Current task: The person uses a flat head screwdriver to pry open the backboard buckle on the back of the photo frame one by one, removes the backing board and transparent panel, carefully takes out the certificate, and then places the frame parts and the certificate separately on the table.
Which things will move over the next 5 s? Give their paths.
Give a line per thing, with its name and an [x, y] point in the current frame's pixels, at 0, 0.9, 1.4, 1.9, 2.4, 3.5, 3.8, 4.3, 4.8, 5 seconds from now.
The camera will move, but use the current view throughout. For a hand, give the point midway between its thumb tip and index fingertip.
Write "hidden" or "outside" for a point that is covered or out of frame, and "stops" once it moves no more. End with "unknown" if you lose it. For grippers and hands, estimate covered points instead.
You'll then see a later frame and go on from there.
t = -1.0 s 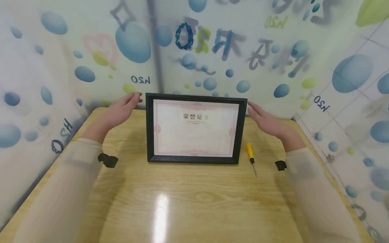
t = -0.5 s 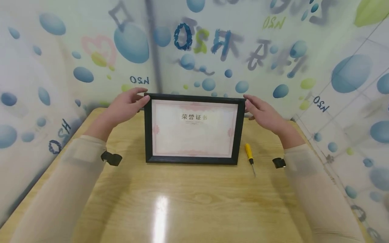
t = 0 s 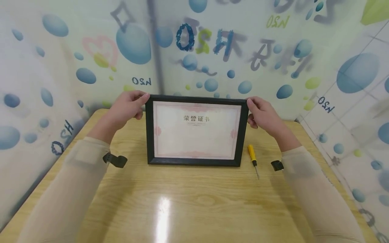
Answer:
black photo frame: [196, 131] [199, 120] [200, 130] [199, 150] [198, 157] [198, 157] [201, 157] stops
left hand: [147, 95] [145, 99] [143, 123] [143, 156] [147, 170] [148, 176] [152, 174] stops
right hand: [243, 103] [252, 107] [253, 129] [249, 156] [241, 174] [235, 181] [239, 178] [252, 144] [246, 146] [247, 148]

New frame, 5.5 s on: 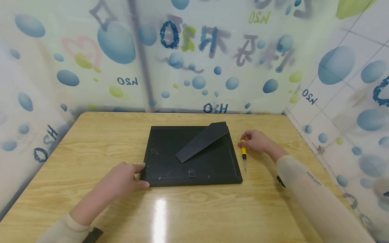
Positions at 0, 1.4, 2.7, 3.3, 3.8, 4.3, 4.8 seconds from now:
yellow-handled screwdriver: [244, 153] [249, 129] [181, 143] [177, 150] [173, 152] [171, 152] [170, 151]
left hand: [145, 175] [153, 167] unknown
right hand: [237, 143] [250, 120] [184, 133] [176, 137] [171, 141] [167, 143] [165, 141]

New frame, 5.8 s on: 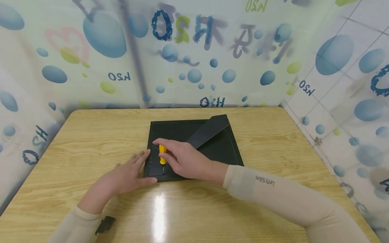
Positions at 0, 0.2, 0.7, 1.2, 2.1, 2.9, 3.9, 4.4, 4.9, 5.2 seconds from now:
yellow-handled screwdriver: [163, 159] [161, 161] [170, 148] [173, 155] [172, 160] [165, 152] [156, 149] [161, 153] [154, 149] [147, 145]
right hand: [153, 150] [152, 154] [168, 141] [174, 155] [173, 162] [162, 152] [147, 151] [156, 151] [145, 152] [138, 151]

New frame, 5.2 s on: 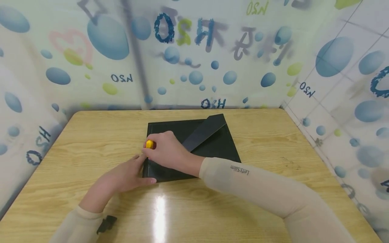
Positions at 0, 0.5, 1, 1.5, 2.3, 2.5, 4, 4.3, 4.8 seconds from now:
yellow-handled screwdriver: [150, 146] [144, 144] [157, 151] [170, 154] [177, 133] [174, 132] [168, 132] [167, 130] [163, 126]
right hand: [140, 151] [137, 149] [150, 151] [168, 153] [175, 132] [172, 130] [166, 131] [164, 129] [160, 124]

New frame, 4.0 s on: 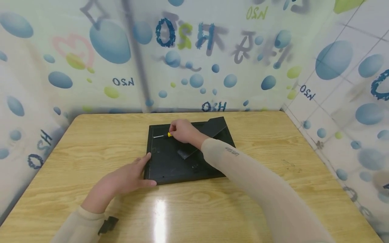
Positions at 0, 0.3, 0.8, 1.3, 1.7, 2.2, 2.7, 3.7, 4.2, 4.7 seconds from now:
yellow-handled screwdriver: [169, 134] [168, 132] [164, 129] [155, 125] [161, 127] [166, 130] [156, 127] [159, 131] [174, 138] [172, 139]
right hand: [167, 134] [165, 131] [161, 127] [151, 124] [158, 124] [163, 129] [151, 127] [156, 130] [172, 142] [171, 144]

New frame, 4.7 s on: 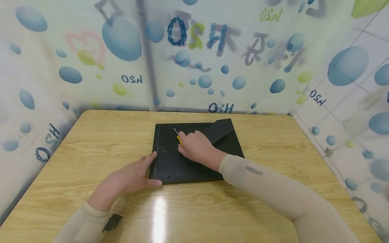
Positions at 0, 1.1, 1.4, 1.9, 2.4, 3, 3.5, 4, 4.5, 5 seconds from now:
yellow-handled screwdriver: [179, 139] [174, 141] [174, 142] [175, 140] [181, 122] [179, 113] [178, 112] [186, 109] [211, 123] [223, 142]
right hand: [178, 144] [165, 150] [165, 151] [167, 147] [175, 123] [173, 112] [172, 110] [181, 108] [209, 119] [222, 136]

